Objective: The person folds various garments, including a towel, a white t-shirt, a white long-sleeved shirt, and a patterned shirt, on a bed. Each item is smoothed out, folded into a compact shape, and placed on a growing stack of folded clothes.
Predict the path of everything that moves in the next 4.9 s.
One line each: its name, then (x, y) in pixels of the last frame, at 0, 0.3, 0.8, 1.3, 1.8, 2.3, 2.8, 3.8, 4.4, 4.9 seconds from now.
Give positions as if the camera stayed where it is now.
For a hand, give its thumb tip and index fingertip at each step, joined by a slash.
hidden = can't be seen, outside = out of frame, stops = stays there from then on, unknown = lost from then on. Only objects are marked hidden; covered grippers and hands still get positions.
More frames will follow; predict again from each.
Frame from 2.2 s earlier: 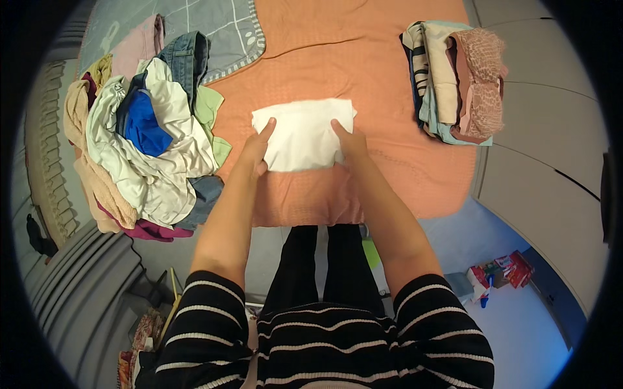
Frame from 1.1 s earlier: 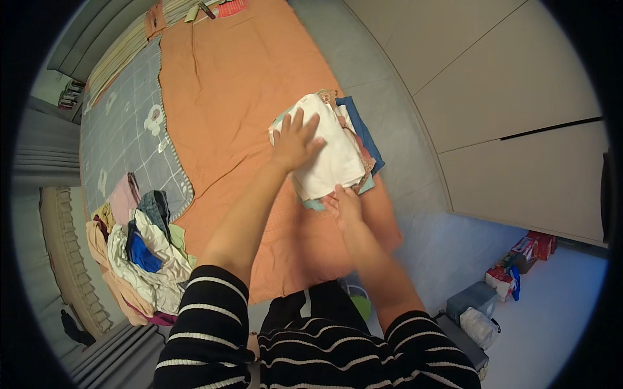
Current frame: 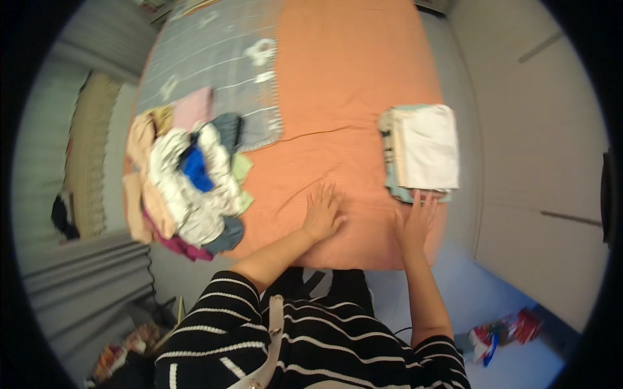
peach textured towel: (145, 175) (145, 175) (145, 174) (148, 200) (211, 235) (260, 231) (203, 266) (187, 189) (270, 153) (245, 227)
left hand: (341, 218)/(340, 191) (235, 213)/(221, 196) (174, 210)/(163, 214) (181, 254)/(181, 242) (190, 199)/(225, 189) (269, 239)/(285, 226) (164, 252)/(181, 215) (105, 175)/(95, 171) (181, 110)/(178, 91) (213, 240)/(210, 228)
right hand: (397, 213)/(418, 193) (314, 246)/(325, 221) (270, 260)/(271, 238) (222, 211)/(215, 212) (242, 251)/(226, 247) (278, 245)/(288, 219) (238, 270)/(250, 209) (317, 79)/(307, 70) (364, 49)/(365, 46) (364, 252)/(360, 242)

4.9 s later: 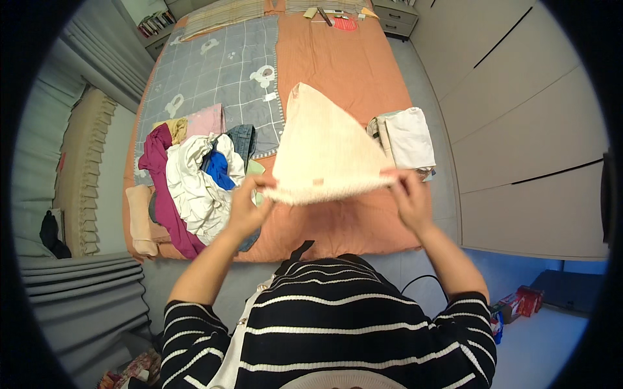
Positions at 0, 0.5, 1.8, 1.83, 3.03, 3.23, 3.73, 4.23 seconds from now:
peach textured towel: (326, 156) (322, 209) (318, 197) (318, 198) (317, 177) (318, 175) (315, 159) (319, 177)
left hand: (272, 196)/(272, 183) (295, 262)/(301, 256) (306, 225)/(300, 223) (306, 228)/(302, 226) (304, 183)/(298, 181) (308, 178)/(304, 173) (306, 160)/(292, 148) (316, 171)/(315, 170)
right hand: (393, 181)/(389, 175) (358, 257)/(358, 255) (337, 205)/(344, 199) (339, 209)/(345, 204) (337, 176)/(339, 170) (327, 187)/(326, 179) (322, 160)/(327, 145) (322, 175)/(325, 178)

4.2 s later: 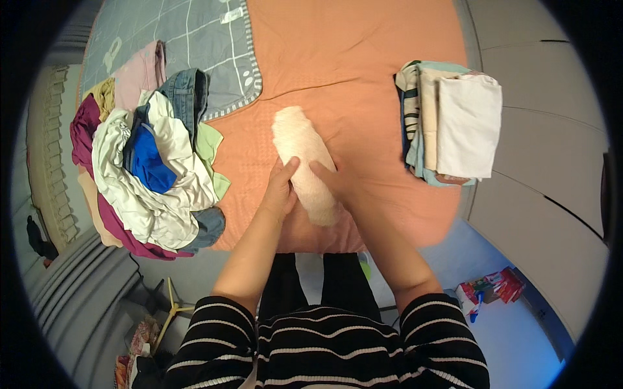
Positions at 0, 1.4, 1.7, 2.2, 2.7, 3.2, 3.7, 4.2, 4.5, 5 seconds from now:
peach textured towel: (306, 163) (552, 156) (535, 151) (512, 132) (523, 141) (510, 134) (483, 219) (461, 214) (456, 201) (443, 215)
left hand: (300, 159)/(300, 147) (515, 116)/(518, 89) (490, 130)/(498, 106) (478, 114)/(482, 98) (487, 118)/(489, 92) (400, 187)/(396, 149) (434, 210)/(423, 177) (431, 205)/(423, 190) (417, 202)/(410, 177) (343, 221)/(333, 200)
right hand: (309, 166)/(315, 158) (492, 150)/(491, 144) (488, 156)/(496, 151) (438, 150)/(457, 127) (449, 156)/(476, 130) (446, 152)/(480, 125) (419, 213)/(443, 185) (452, 201)/(450, 194) (436, 198)/(437, 199) (396, 203)/(409, 187)

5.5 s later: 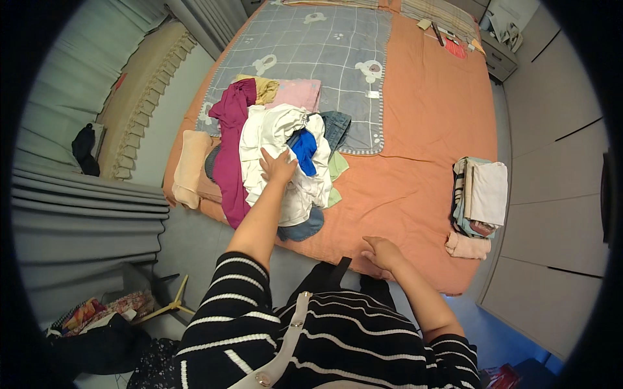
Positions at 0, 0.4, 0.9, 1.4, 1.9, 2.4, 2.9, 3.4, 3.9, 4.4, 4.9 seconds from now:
white long-sleeved printed shirt: (270, 146) (282, 162) (304, 187) (344, 193) (423, 168) (409, 210) (465, 230) (501, 182) (476, 208) (458, 235) (436, 183)
left hand: (297, 163)/(286, 154) (341, 195)/(342, 190) (362, 239)/(367, 239) (324, 153)/(338, 147) (435, 167)/(448, 155) (397, 231)/(392, 229) (426, 202)/(440, 181) (549, 121)/(546, 100) (449, 141)/(457, 112) (476, 177)/(467, 173) (401, 41)/(399, 56)
right hand: (366, 253)/(366, 236) (374, 213)/(368, 212) (384, 206)/(371, 193) (429, 254)/(412, 242) (405, 237)/(457, 197) (465, 207)/(457, 195) (526, 208)/(516, 199) (506, 196)/(507, 191) (522, 196)/(507, 201) (492, 179)/(486, 170) (493, 203)/(489, 197)

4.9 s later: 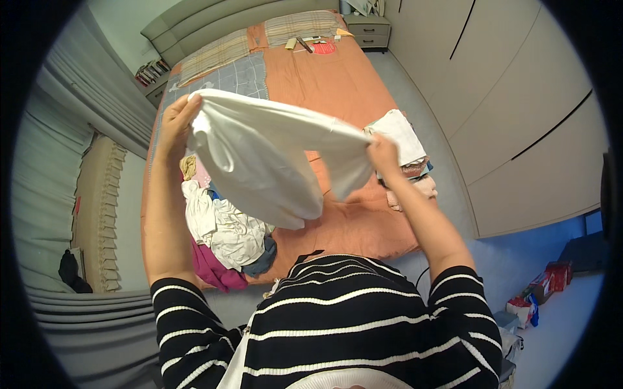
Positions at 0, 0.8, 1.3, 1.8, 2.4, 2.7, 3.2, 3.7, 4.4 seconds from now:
white long-sleeved printed shirt: (273, 156) (304, 157) (310, 171) (299, 193) (334, 172) (331, 170) (298, 190) (310, 191) (286, 164)
left hand: (197, 98)/(204, 104) (266, 119)/(266, 130) (265, 158)/(264, 150) (309, 169)/(306, 157) (250, 207)/(251, 201) (210, 187)/(212, 185) (302, 194)/(297, 155) (228, 179)/(236, 173) (188, 199)/(209, 206)
right hand: (371, 141)/(368, 139) (383, 144)/(384, 130) (384, 118)/(377, 120) (312, 158)/(308, 154) (446, 76)/(436, 74) (426, 111)/(419, 112) (327, 169)/(318, 165) (387, 182)/(386, 171) (416, 168)/(411, 162)

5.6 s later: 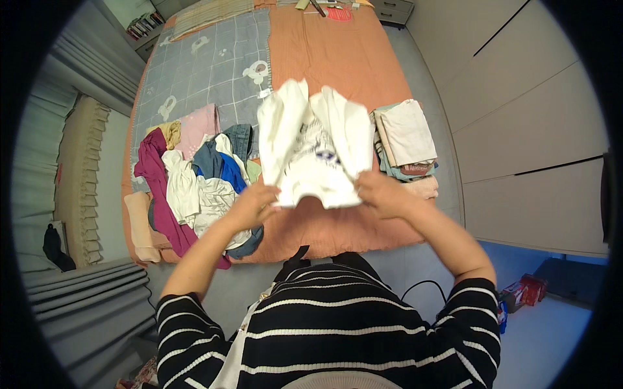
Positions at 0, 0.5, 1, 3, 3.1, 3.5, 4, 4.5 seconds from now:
white long-sleeved printed shirt: (315, 148) (316, 182) (319, 172) (323, 177) (324, 177) (323, 177) (321, 168) (314, 167)
left hand: (276, 211)/(276, 201) (297, 266)/(294, 263) (332, 183)/(322, 178) (339, 250)/(332, 252) (336, 247)/(332, 252) (321, 244)/(320, 250) (318, 226)/(308, 224) (289, 236)/(288, 232)
right hand: (370, 203)/(364, 196) (349, 267)/(352, 263) (342, 215)/(344, 210) (365, 163)/(367, 160) (361, 157)/(363, 154) (348, 126)/(353, 121) (329, 133)/(329, 126) (307, 130)/(304, 128)

